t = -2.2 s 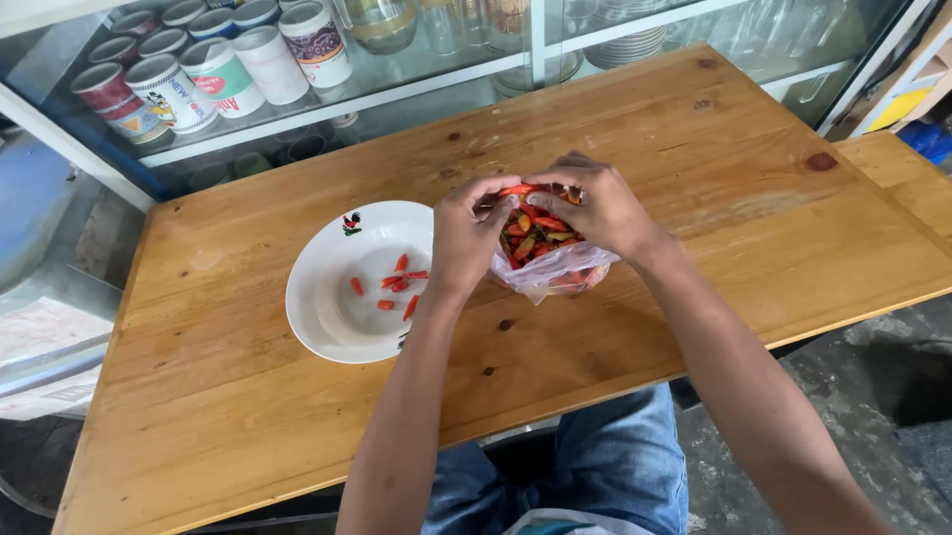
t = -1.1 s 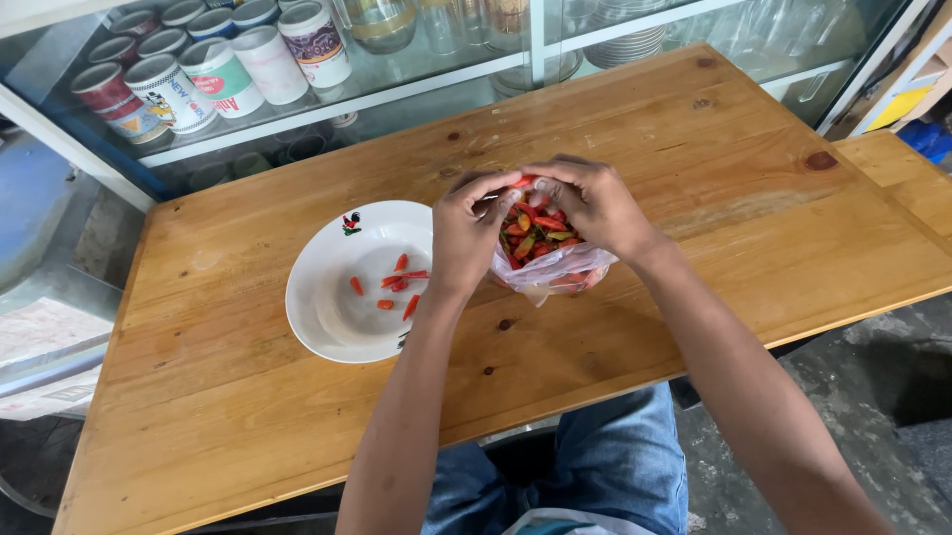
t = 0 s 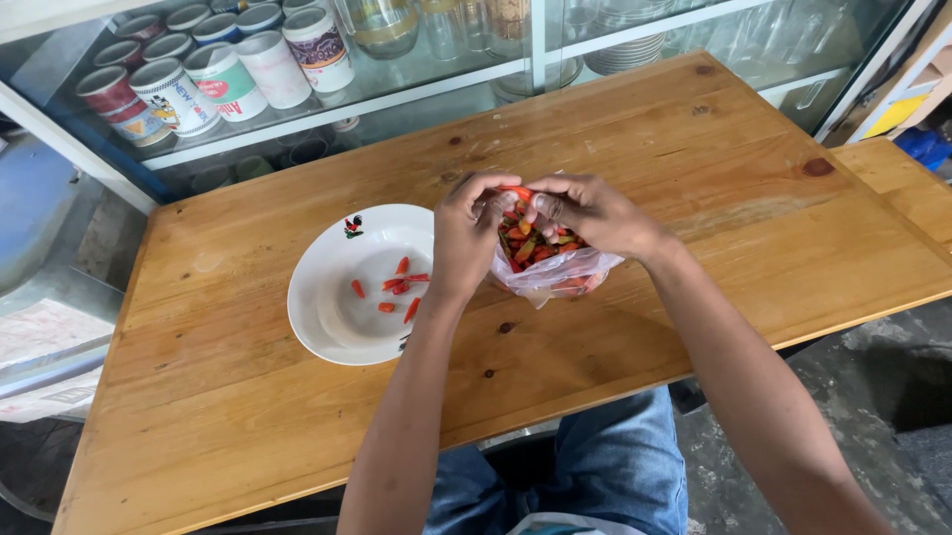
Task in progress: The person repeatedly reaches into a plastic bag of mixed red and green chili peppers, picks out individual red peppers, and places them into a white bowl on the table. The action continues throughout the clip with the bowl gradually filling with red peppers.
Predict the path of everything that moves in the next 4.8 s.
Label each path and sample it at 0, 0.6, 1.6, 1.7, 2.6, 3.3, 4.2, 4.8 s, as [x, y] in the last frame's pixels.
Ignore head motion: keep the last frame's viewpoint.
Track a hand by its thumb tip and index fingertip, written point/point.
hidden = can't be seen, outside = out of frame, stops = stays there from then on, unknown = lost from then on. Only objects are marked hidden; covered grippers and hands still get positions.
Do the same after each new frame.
red chili pepper: [516, 192] [513, 196] [513, 204] [511, 204] [503, 184] [501, 195] [518, 193] [413, 190]
red chili pepper: hidden hidden hidden hidden hidden [529, 191] [530, 194] [501, 200]
left hand: [510, 189]/[516, 178] [524, 197]/[527, 180] [523, 202]/[522, 189] [523, 202]/[520, 191] [500, 193]/[506, 171] [511, 198]/[513, 187] [523, 194]/[526, 184] [429, 194]/[428, 193]
right hand: [531, 194]/[520, 210] [539, 191]/[535, 198] [535, 190]/[530, 191] [530, 192]/[526, 192] [539, 198]/[531, 191] [524, 200]/[520, 183] [540, 194]/[532, 181] [492, 216]/[487, 195]

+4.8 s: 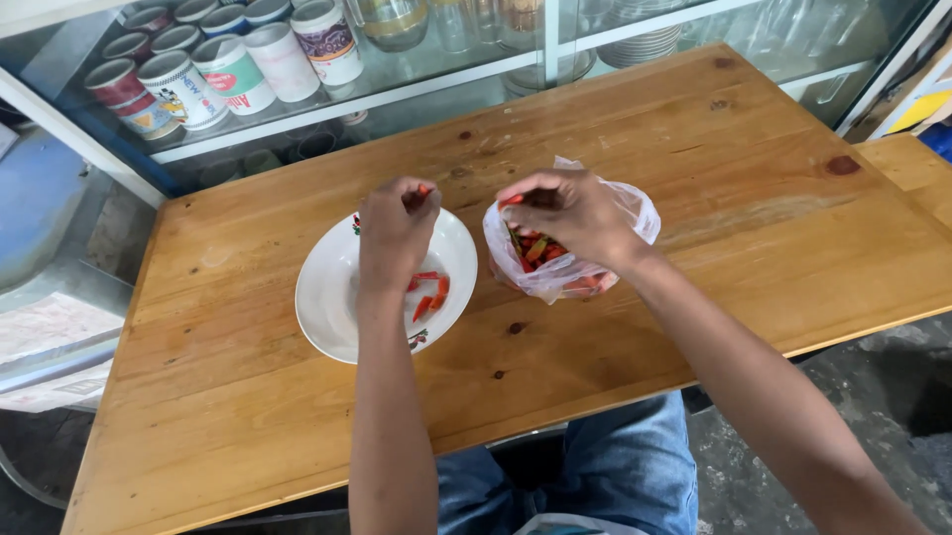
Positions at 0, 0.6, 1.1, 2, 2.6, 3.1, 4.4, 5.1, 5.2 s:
red chili pepper: [422, 190] [385, 327] stops
red chili pepper: [512, 199] [412, 306] stops
left hand: [439, 193]/[437, 191] [419, 205]/[411, 214] [515, 214]/[516, 194] [519, 202]/[526, 194] [574, 256]/[572, 231] [537, 217]/[531, 209] [540, 215]/[544, 202] stops
right hand: [504, 216]/[499, 195] [483, 202]/[464, 192] [589, 192]/[591, 182] [547, 204]/[526, 202] [595, 158]/[582, 162] [578, 206]/[591, 221] [550, 231]/[548, 208] [555, 221]/[552, 204] [554, 219]/[551, 203]

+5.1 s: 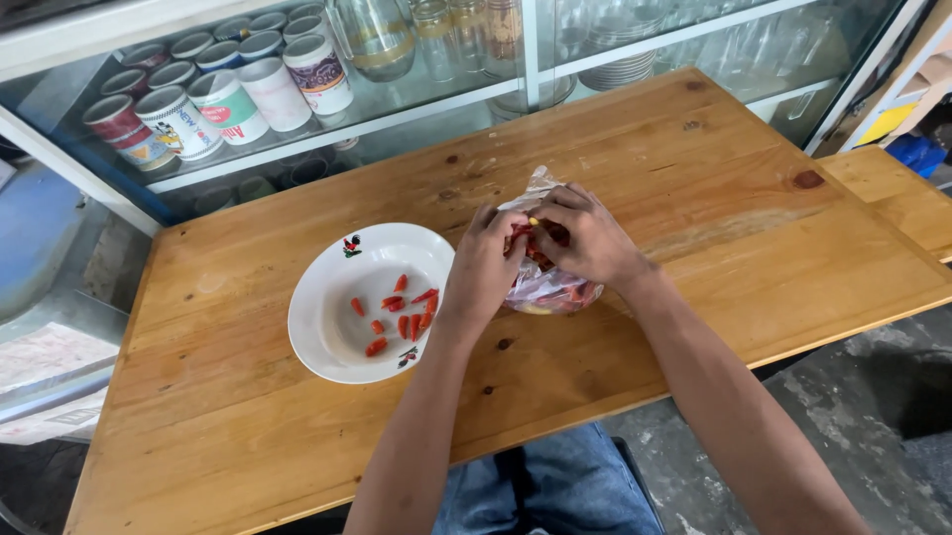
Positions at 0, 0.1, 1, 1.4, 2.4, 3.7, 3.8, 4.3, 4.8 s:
left hand: [522, 238]/[521, 225] [521, 238]/[521, 225] [523, 242]/[527, 236] [523, 242]/[527, 236] [521, 244]/[519, 222] [518, 241]/[518, 235] [518, 241]/[516, 235] [573, 290]/[570, 278] [513, 267]/[516, 264]
right hand: [537, 241]/[534, 225] [537, 239]/[533, 224] [532, 239]/[528, 223] [531, 240]/[529, 223] [532, 239]/[528, 223] [543, 221]/[533, 202] [561, 211]/[551, 195] [564, 219]/[570, 234] [537, 280]/[521, 239]

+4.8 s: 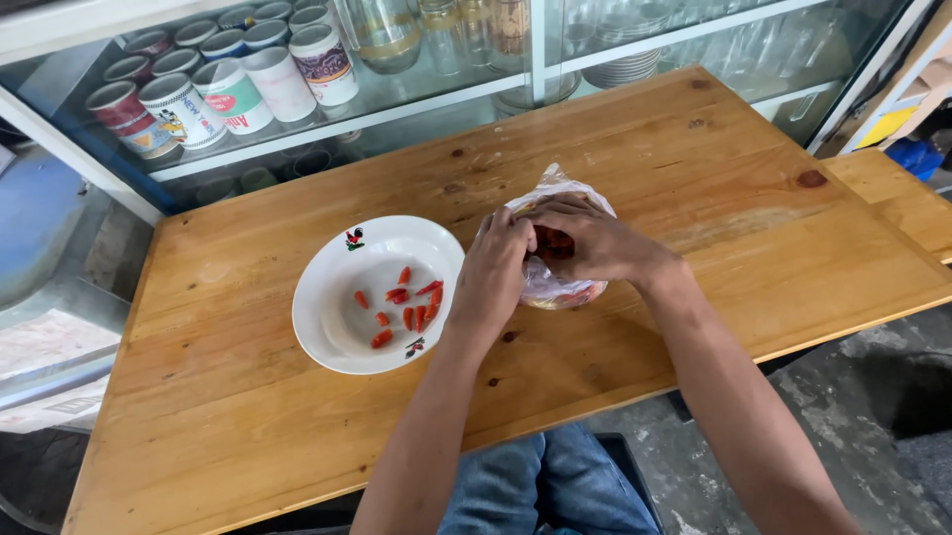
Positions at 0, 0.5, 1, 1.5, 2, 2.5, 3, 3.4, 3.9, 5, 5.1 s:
left hand: [519, 259]/[523, 256] [519, 248]/[529, 223] [520, 250]/[514, 207] [506, 236]/[509, 232] [501, 250]/[507, 238] [515, 254]/[511, 242] [516, 244]/[511, 236] [512, 247]/[500, 242] [509, 249]/[503, 241] [518, 256]/[512, 230] [513, 256]/[516, 231]
right hand: [544, 272]/[528, 232] [543, 237]/[533, 222] [541, 221]/[533, 203] [525, 260]/[525, 234] [539, 213]/[539, 207] [536, 250]/[551, 267] [534, 307]/[549, 317] [522, 259]/[522, 236] [535, 244]/[513, 217] [549, 207]/[519, 205] [542, 208]/[519, 205]

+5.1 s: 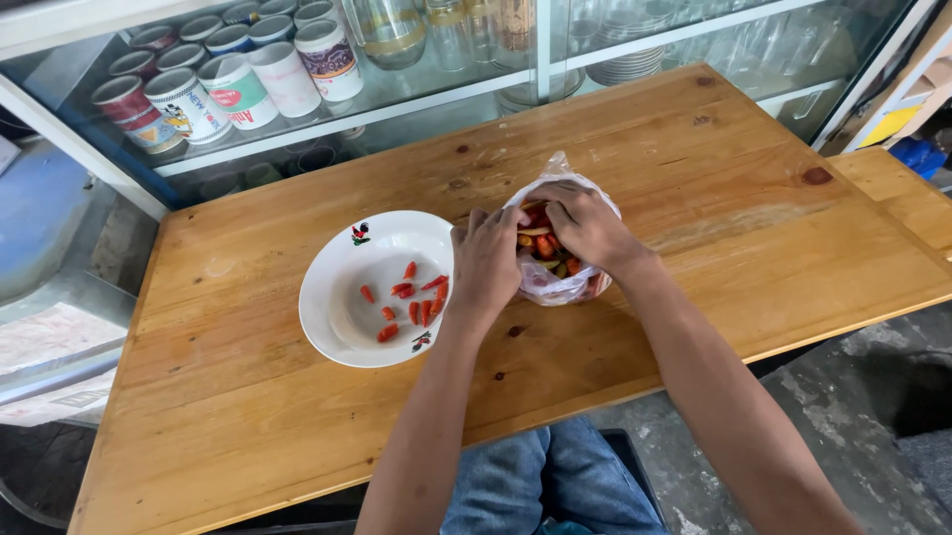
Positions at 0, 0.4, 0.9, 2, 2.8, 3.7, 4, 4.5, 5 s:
left hand: [521, 251]/[523, 227] [529, 237]/[533, 223] [517, 225]/[522, 216] [562, 246]/[552, 223] [566, 212]/[571, 209] [529, 199]/[527, 197] [522, 197]/[515, 194] [501, 217]/[504, 200] [499, 218]/[503, 218]
right hand: [550, 203]/[526, 200] [556, 198]/[527, 196] [539, 232]/[536, 213] [594, 180]/[591, 174] [603, 165]/[587, 162] [557, 214]/[544, 202] [544, 212]/[542, 196] [598, 187]/[573, 163] [530, 231]/[532, 214]

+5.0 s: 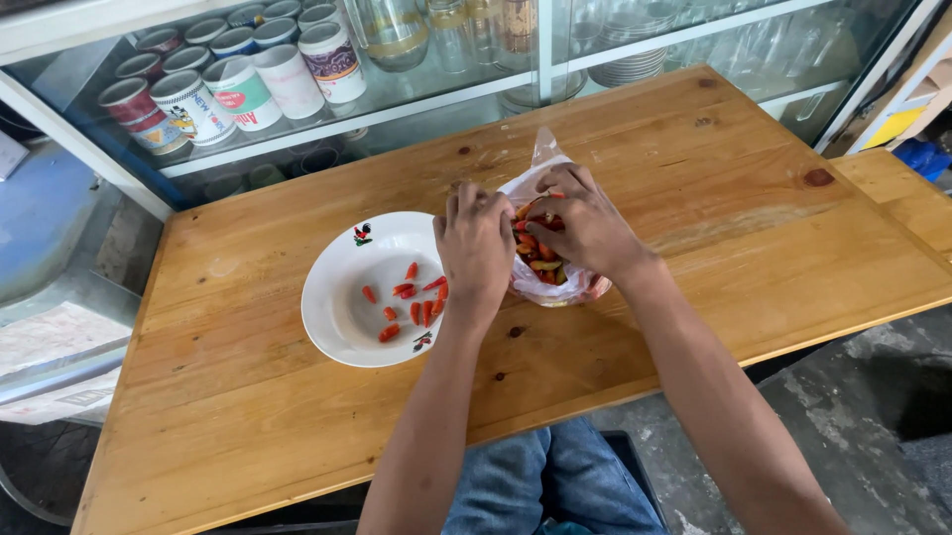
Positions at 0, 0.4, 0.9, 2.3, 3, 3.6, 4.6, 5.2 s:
left hand: [500, 219]/[503, 219] [515, 228]/[513, 230] [511, 227]/[507, 214] [496, 215]/[491, 204] [474, 219]/[472, 185] [500, 204]/[508, 194] [539, 264]/[548, 266] [518, 276]/[522, 286]
right hand: [531, 232]/[533, 215] [540, 206]/[543, 193] [569, 201]/[583, 167] [611, 207]/[641, 187] [626, 215]/[639, 179] [581, 190]/[574, 186] [574, 250]/[546, 250] [573, 286]/[572, 287]

